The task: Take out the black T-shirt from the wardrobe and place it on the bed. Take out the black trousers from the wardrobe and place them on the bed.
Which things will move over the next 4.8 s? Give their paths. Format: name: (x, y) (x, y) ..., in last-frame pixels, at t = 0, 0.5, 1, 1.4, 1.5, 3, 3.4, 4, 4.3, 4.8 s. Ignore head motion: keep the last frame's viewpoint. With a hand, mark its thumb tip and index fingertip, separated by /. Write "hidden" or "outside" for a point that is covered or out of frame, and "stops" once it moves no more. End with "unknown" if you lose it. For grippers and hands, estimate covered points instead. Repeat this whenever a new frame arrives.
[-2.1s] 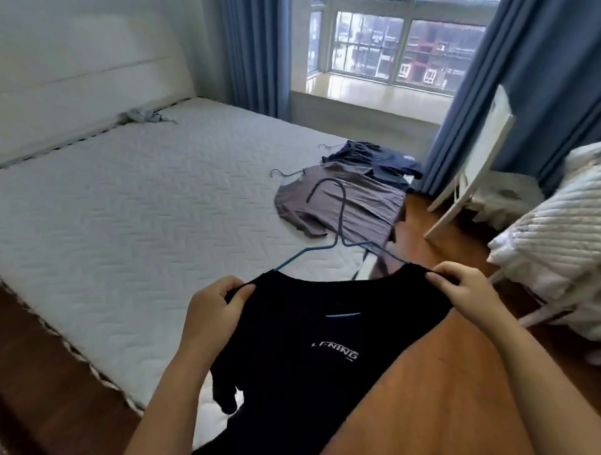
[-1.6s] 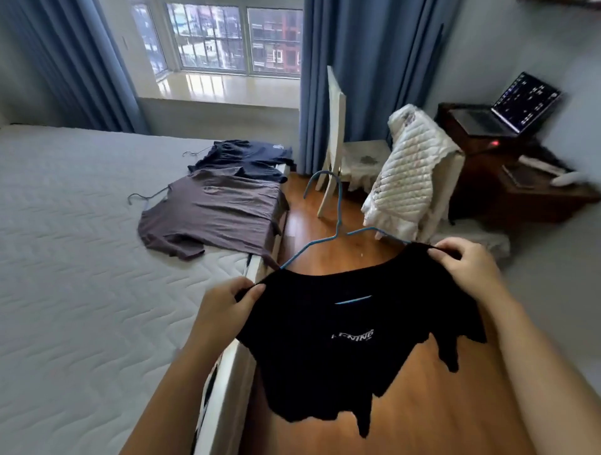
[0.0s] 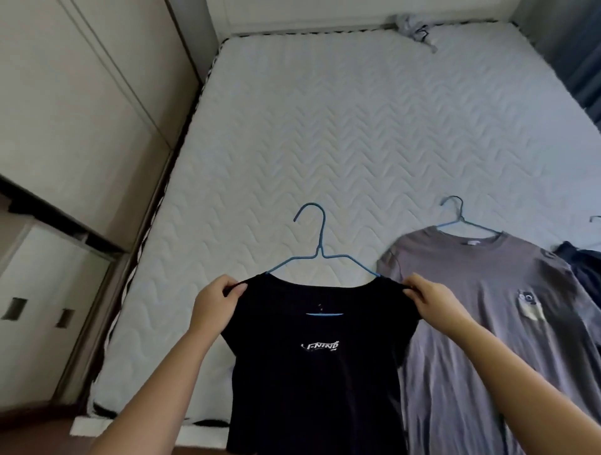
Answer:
black T-shirt on blue hanger: (317, 394) (322, 303) (328, 294) (329, 293) (318, 290) stops
left hand: (242, 284)/(243, 293) (279, 204)/(270, 212) (287, 215)/(282, 220) (291, 219)/(283, 218) (288, 231)/(273, 222) outside unknown
right hand: (407, 289)/(409, 293) (383, 212)/(387, 213) (378, 218)/(385, 224) (375, 224)/(391, 221) (375, 242)/(393, 234) (355, 418)/(357, 411) outside (69, 432)/(75, 433) (37, 374)/(48, 376) outside

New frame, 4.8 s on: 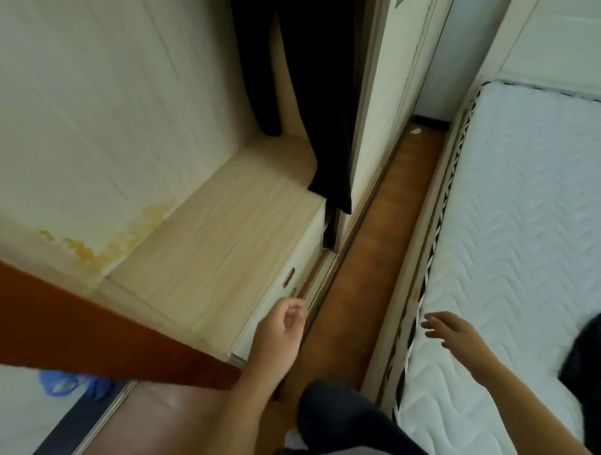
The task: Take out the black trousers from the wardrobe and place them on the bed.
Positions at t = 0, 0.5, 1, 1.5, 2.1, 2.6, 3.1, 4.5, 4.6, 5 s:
black drawstring trousers on purple hanger: (315, 66) (315, 66) (315, 66) outside outside outside (339, 68) (550, 426) outside outside
left hand: (304, 310)/(311, 305) (269, 91)/(273, 87) outside outside outside outside outside (574, 305)/(551, 297) (550, 337)/(524, 329) outside
right hand: (430, 320)/(420, 319) (359, 38)/(353, 49) outside outside outside outside outside outside outside outside

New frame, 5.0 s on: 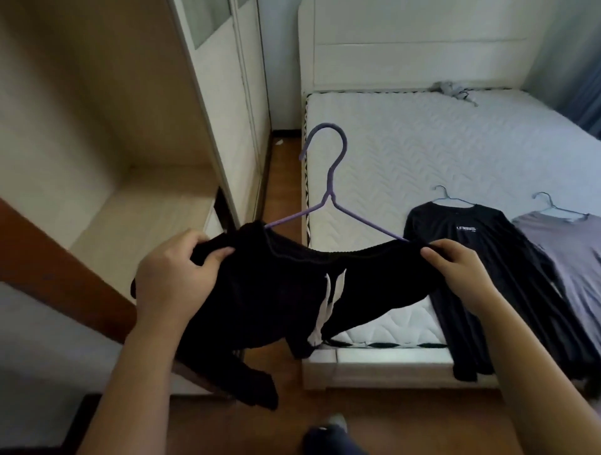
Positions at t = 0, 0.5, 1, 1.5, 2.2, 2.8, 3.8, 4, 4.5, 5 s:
black drawstring trousers on purple hanger: (282, 310) (309, 430) (436, 380) (422, 284) (377, 237) (362, 259) (364, 264) stops
left hand: (227, 246)/(209, 247) (243, 338)/(218, 336) (381, 269)/(355, 268) (372, 179)/(350, 185) (344, 154)/(337, 159) (329, 201)/(321, 203) (355, 244)/(354, 241) (365, 264)/(366, 263) (359, 295)/(360, 298) (430, 336)/(425, 339)
right hand: (420, 248)/(418, 249) (505, 322)/(511, 333) (593, 262)/(592, 267) (525, 179)/(525, 182) (424, 153)/(425, 158) (404, 203)/(403, 205) (435, 261)/(440, 258) (453, 300)/(458, 301) (487, 365)/(488, 370) outside

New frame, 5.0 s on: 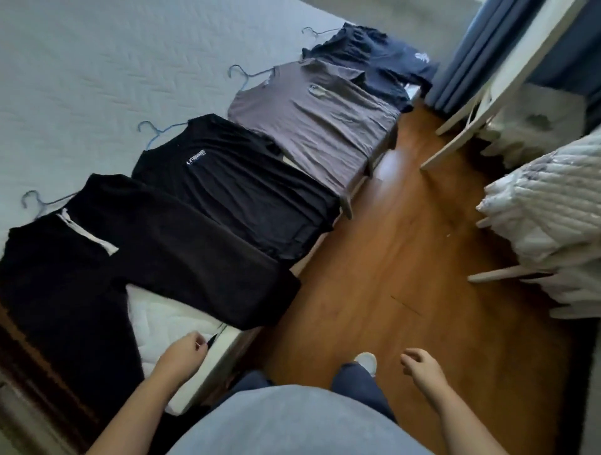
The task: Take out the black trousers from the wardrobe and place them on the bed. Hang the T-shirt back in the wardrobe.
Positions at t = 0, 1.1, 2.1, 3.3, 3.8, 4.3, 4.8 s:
gray cat-print T-shirt on blue hanger: (319, 122) (319, 122) (319, 122) (300, 133) (321, 107) (365, 112) (383, 112)
left hand: (203, 343)/(204, 347) (369, 148)/(372, 150) (332, 109)/(333, 109) (228, 104)/(225, 109) (265, 71)/(267, 70) (335, 82)/(339, 82) (382, 115)/(390, 111)
right hand: (402, 359)/(402, 356) (478, 138)/(473, 142) (394, 73)/(393, 78) (290, 62)/(293, 63) (326, 34)/(327, 31) (376, 37)/(381, 29) (380, 28)/(382, 27)

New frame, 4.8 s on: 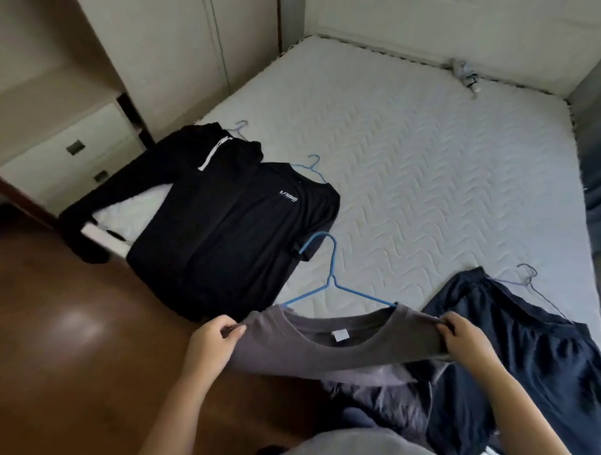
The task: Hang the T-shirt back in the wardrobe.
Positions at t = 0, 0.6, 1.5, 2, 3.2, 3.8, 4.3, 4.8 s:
gray cat-print T-shirt on blue hanger: (343, 371) (82, 413) outside outside outside outside outside outside
left hand: (242, 325)/(240, 332) outside outside outside outside outside outside outside
right hand: (439, 326)/(437, 329) (120, 284)/(117, 290) outside outside outside outside outside outside

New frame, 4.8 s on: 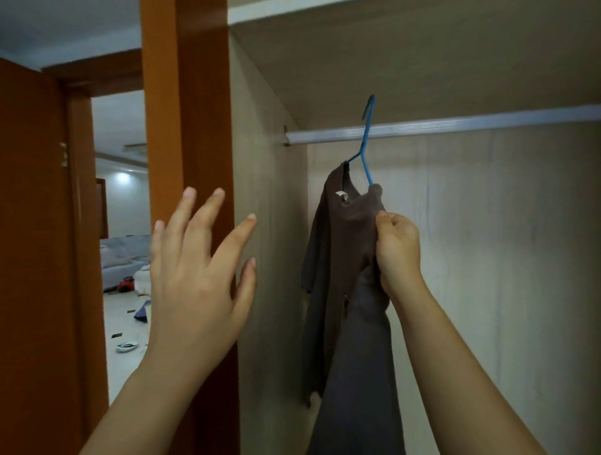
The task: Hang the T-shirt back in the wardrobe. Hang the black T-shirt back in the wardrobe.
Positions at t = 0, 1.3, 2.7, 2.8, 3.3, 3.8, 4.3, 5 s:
gray cat-print T-shirt on blue hanger: (352, 314) (334, 370) hidden hidden hidden hidden hidden hidden
left hand: (248, 257)/(245, 216) (200, 374)/(178, 320) unknown
right hand: (381, 209)/(374, 229) (336, 382)/(343, 376) outside outside outside unknown

